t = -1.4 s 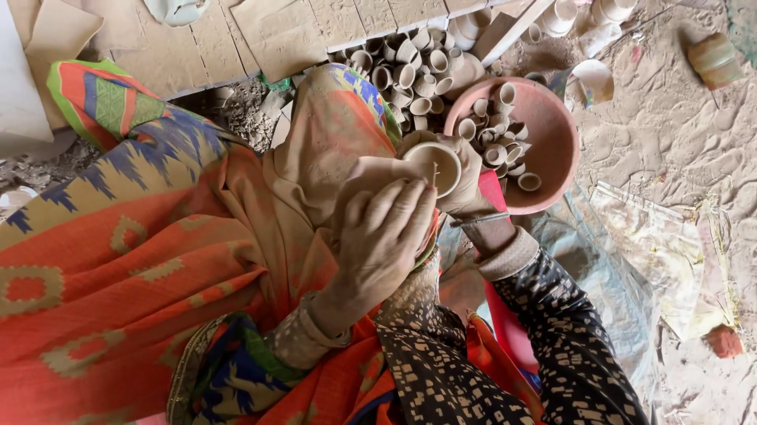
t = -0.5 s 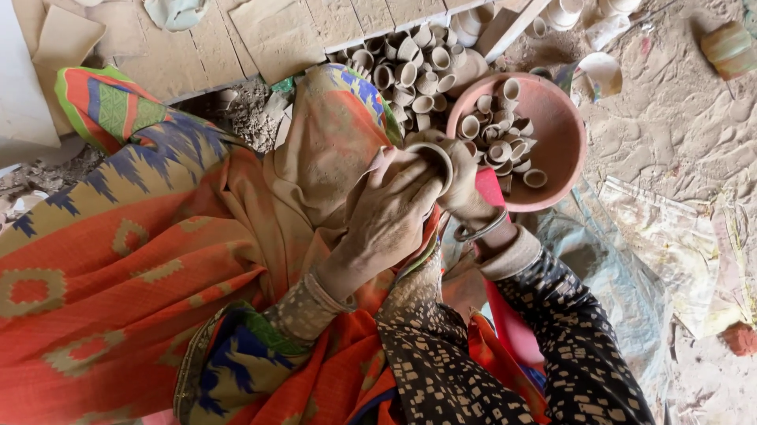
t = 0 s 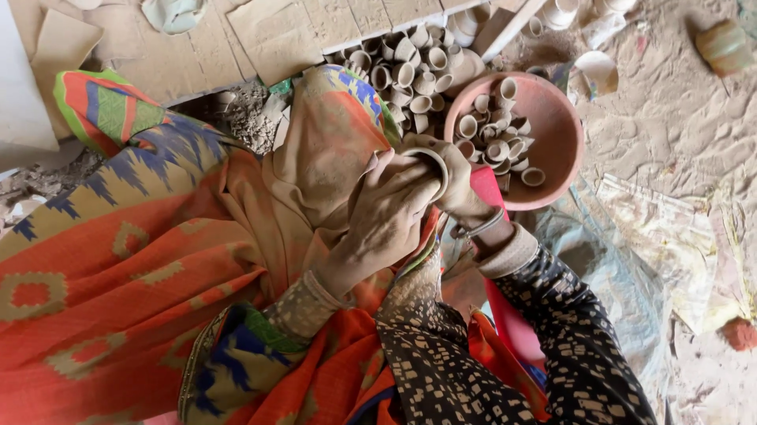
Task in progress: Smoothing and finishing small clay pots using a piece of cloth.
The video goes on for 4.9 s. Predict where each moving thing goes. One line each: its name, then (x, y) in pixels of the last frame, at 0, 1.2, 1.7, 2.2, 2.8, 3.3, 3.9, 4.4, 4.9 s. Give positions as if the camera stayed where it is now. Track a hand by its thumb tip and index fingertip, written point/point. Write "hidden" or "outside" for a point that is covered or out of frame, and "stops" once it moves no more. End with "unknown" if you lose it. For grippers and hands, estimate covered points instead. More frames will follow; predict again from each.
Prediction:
small clay pot: (425, 174) (426, 156) (437, 170) (454, 190) (475, 196) (492, 183) (468, 181) (458, 187) (488, 169)
pinkish-tan piece of cloth: (374, 178) hidden hidden hidden (437, 188) (444, 160) (423, 177) (424, 180) hidden
right hand: (420, 160)/(418, 146) (452, 136)/(440, 126) (443, 136)/(429, 130) (469, 167)/(464, 146) (483, 177)/(475, 162) (525, 147)/(471, 149) (477, 167)/(457, 162) (458, 175)/(446, 165) (473, 170)/(463, 152)

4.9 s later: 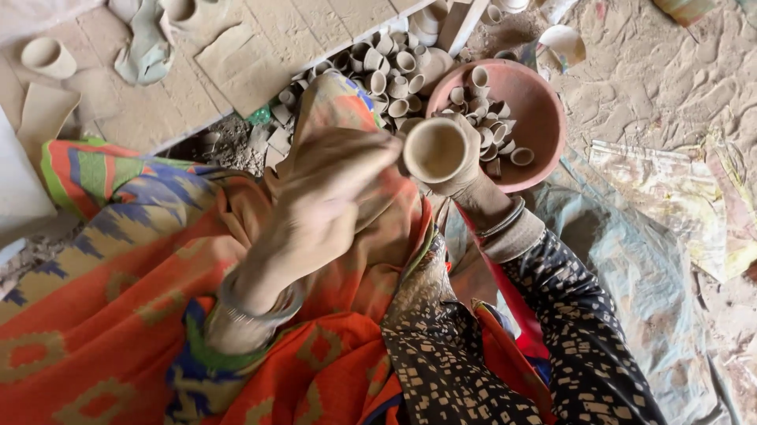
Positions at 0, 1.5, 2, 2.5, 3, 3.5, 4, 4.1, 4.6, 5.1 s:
small clay pot: (435, 150) (429, 163) (421, 164) (411, 173) (425, 164) (421, 168) (404, 174) stops
pinkish-tan piece of cloth: hidden (386, 164) (378, 160) (396, 193) (397, 185) (402, 180) (394, 184) (394, 189) (389, 189) (377, 184)
left hand: (349, 178)/(386, 152) (427, 212)/(430, 184) (411, 203)/(408, 178) (397, 191)/(393, 167) (397, 186)/(398, 169) (389, 197)/(387, 174) (400, 192)/(406, 183) (400, 195)/(407, 189) (404, 201)/(405, 201) (403, 200)/(408, 202)
right hand: (419, 153)/(410, 138) (428, 146)/(410, 145) (414, 156)/(415, 142) (421, 145)/(393, 152) (429, 146)/(419, 147) (421, 147)/(406, 146) (410, 155)/(390, 152) (394, 179)/(388, 160) (397, 173)/(390, 161) (405, 161)/(384, 158)

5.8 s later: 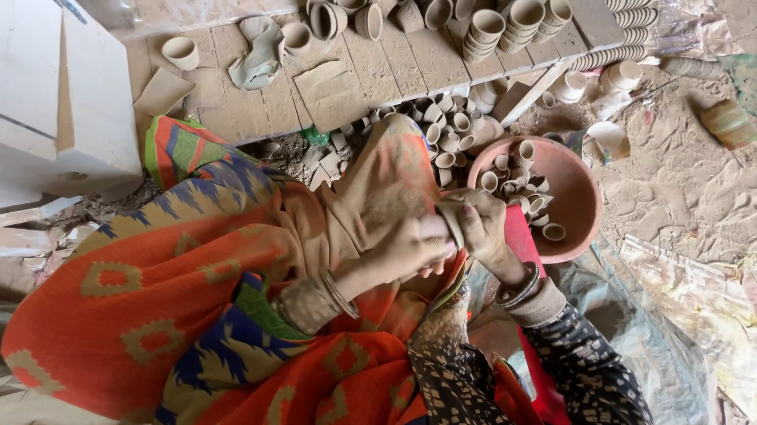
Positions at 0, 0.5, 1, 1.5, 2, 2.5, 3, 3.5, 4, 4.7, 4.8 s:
small clay pot: (453, 223) (452, 209) (438, 221) (437, 222) (436, 231) (438, 222) (443, 216) (447, 214) (441, 226) (489, 203) (492, 204)
pinkish-tan piece of cloth: (433, 227) (422, 214) (427, 233) (423, 227) (427, 226) (426, 232) (431, 218) (428, 218) (427, 232) (385, 181) (398, 191)
left hand: (447, 238)/(452, 235) (440, 233)/(448, 229) (432, 234)/(435, 220) (432, 239)/(440, 239) (427, 232)/(431, 222) (432, 232)/(433, 235) (439, 243)/(437, 233) (442, 229)/(447, 234) (443, 239)/(437, 228) (402, 196)/(411, 190) (412, 201)/(420, 199)
right hand: (459, 201)/(442, 194) (452, 196)/(435, 190) (445, 199)/(434, 199) (447, 189)/(427, 199) (438, 212)/(430, 201) (448, 194)/(436, 192) (439, 210)/(432, 198) (456, 200)/(439, 191) (445, 197)/(435, 196) (508, 172)/(466, 190) (506, 175)/(470, 195)

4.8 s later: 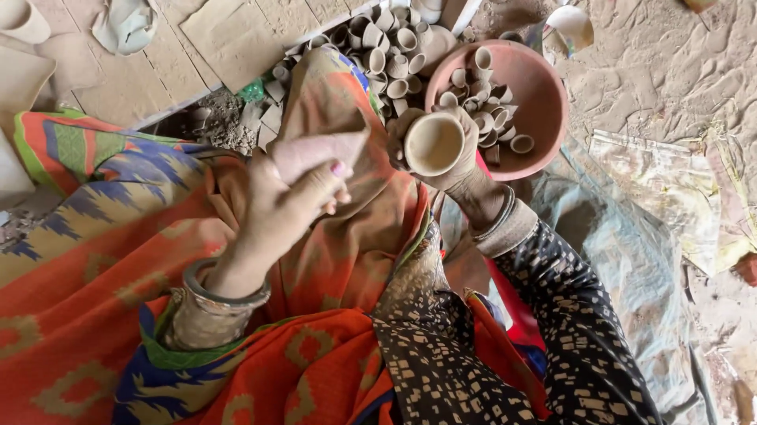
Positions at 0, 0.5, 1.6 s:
small clay pot: (434, 144) (425, 126) (422, 116)
left hand: (336, 164)/(347, 158) (343, 160)/(352, 147) (328, 136)/(342, 110)
right hand: (444, 108)/(409, 139) (436, 104)/(394, 121) (448, 82)/(397, 101)

